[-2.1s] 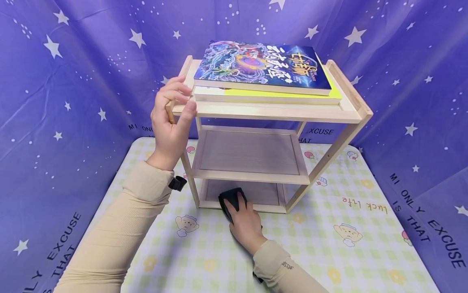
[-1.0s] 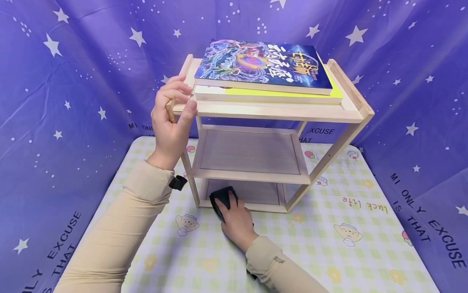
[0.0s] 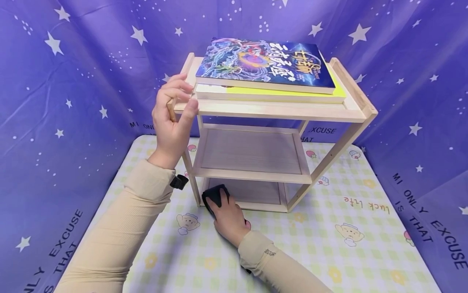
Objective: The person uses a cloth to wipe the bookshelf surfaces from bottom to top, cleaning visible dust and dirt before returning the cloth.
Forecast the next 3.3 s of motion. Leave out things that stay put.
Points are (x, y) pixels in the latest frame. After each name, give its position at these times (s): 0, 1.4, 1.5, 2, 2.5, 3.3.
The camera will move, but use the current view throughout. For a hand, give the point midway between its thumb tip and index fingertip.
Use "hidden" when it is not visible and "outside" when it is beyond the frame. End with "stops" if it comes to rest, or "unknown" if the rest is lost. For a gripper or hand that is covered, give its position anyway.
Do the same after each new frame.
black folded cloth: (216, 199) (214, 205) (214, 205) (217, 205) (221, 204) (228, 203)
right hand: (218, 209) (217, 217) (219, 217) (222, 215) (227, 215) (233, 213)

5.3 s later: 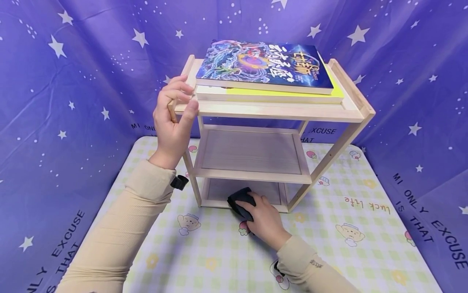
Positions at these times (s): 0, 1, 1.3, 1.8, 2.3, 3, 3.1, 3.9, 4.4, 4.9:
black folded cloth: (242, 203) (238, 209) (235, 210) (232, 208) (233, 195) (259, 164) (261, 161) (266, 145) (259, 151) (257, 150)
right hand: (249, 212) (243, 221) (243, 223) (238, 220) (240, 209) (265, 174) (268, 171) (273, 152) (260, 153) (256, 154)

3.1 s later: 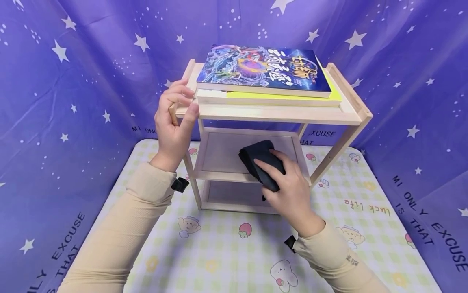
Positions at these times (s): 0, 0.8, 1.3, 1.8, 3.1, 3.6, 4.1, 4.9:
black folded cloth: (261, 163) (265, 147) (258, 153) (257, 152) (230, 152) (221, 155) (217, 160) (216, 149)
right hand: (267, 172) (272, 154) (260, 156) (256, 156) (229, 158) (223, 163) (224, 170) (218, 156)

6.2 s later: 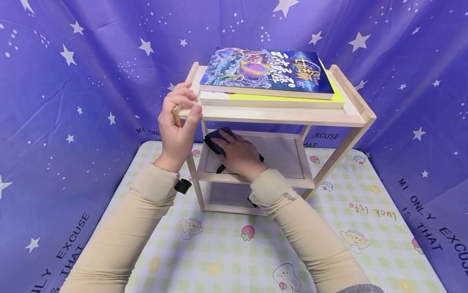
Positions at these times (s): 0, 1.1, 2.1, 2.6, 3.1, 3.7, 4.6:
black folded cloth: (220, 142) (244, 140) (267, 139) (276, 136) (281, 136) (285, 142) (287, 154)
right hand: (222, 146) (246, 143) (269, 139) (279, 137) (283, 137) (285, 144) (287, 157)

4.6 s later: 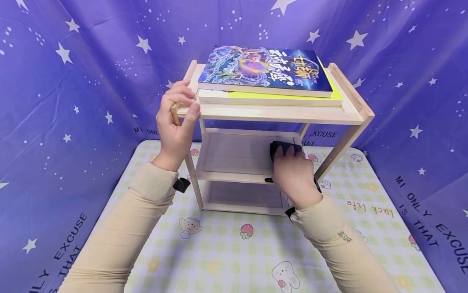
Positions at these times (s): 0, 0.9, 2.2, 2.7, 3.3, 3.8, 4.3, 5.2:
black folded cloth: (286, 152) (285, 161) (270, 161) (258, 161) (251, 161) (246, 161) (245, 161) (235, 161)
right hand: (286, 155) (288, 164) (271, 165) (258, 166) (250, 167) (245, 166) (244, 167) (233, 167)

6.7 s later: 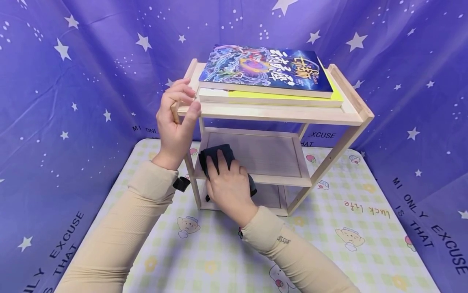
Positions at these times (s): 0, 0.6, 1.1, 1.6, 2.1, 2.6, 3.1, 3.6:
black folded cloth: (217, 160) (216, 160) (215, 157) (216, 158) (215, 160) (214, 165) (212, 171) (211, 173)

